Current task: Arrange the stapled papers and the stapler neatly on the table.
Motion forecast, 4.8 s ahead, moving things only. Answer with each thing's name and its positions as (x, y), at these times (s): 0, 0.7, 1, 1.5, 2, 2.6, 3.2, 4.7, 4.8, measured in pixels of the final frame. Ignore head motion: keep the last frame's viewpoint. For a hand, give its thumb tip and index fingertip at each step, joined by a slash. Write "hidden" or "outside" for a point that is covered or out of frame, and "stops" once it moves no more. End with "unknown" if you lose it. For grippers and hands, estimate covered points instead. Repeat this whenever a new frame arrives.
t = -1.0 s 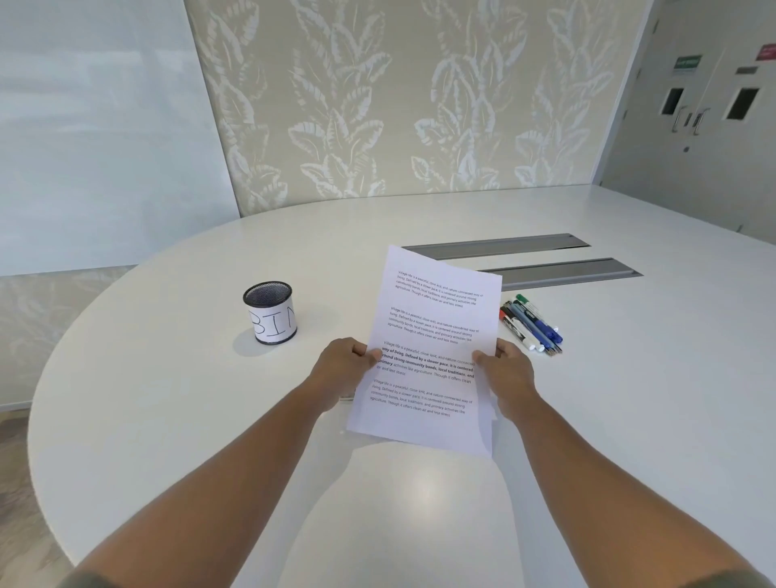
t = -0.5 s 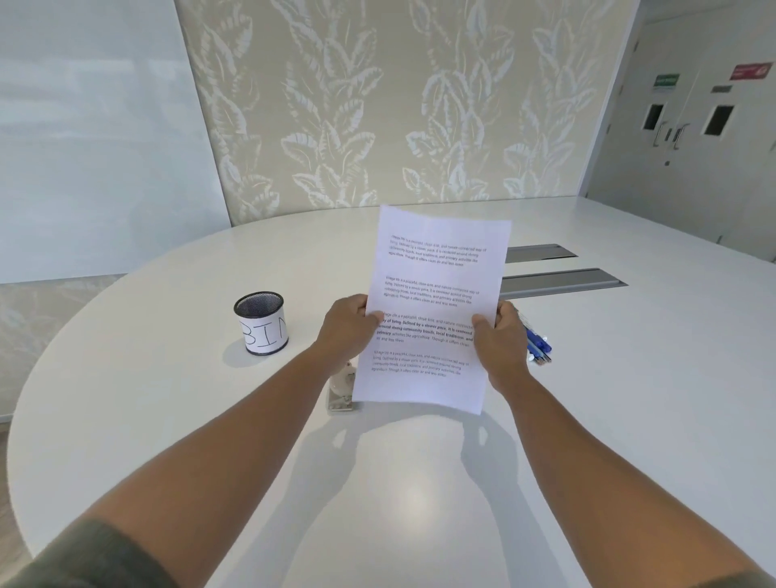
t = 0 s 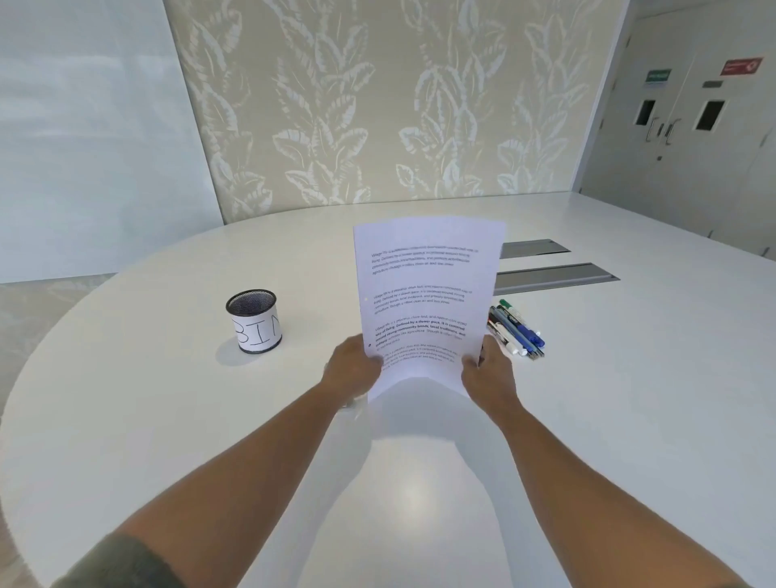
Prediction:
printed white papers: (426, 306) (426, 287) (412, 289) (387, 291) (372, 304) stops
left hand: (375, 357)/(386, 348) (377, 353)/(383, 356) (370, 340)/(382, 337) (354, 326)/(365, 319) (343, 326)/(338, 323) (338, 332)/(329, 318) (325, 336)/(322, 327) (331, 371)/(322, 388) (331, 369)/(323, 389)
right hand: (470, 359)/(468, 348) (480, 353)/(478, 345) (472, 338)/(466, 329) (445, 320)/(445, 310) (429, 321)/(426, 315) (419, 327)/(417, 322) (417, 336)/(421, 327) (375, 385)/(382, 378) (375, 384)/(381, 377)

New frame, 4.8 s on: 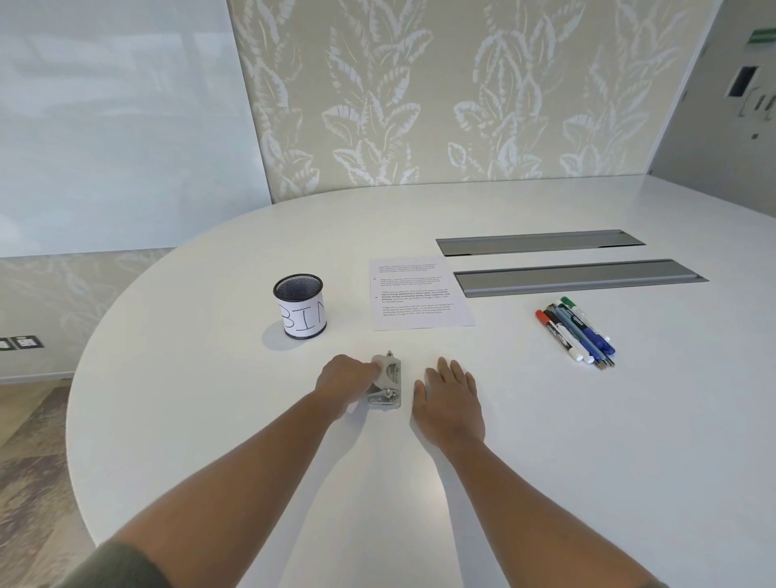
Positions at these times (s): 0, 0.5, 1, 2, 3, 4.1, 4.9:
small grey metal stapler: (384, 382) (335, 376) (257, 391) (249, 395) stops
left hand: (377, 364)/(368, 384) (321, 358)/(317, 375) (243, 376)/(242, 397) (326, 378)/(324, 380) (382, 396)/(384, 403) (372, 384)/(373, 392) (329, 299)/(331, 307)
right hand: (422, 383)/(427, 374) (424, 382)/(428, 376) (423, 384)/(428, 376) (422, 384)/(428, 379) (408, 369)/(407, 366) (395, 367)/(387, 368) (348, 311)/(342, 314)

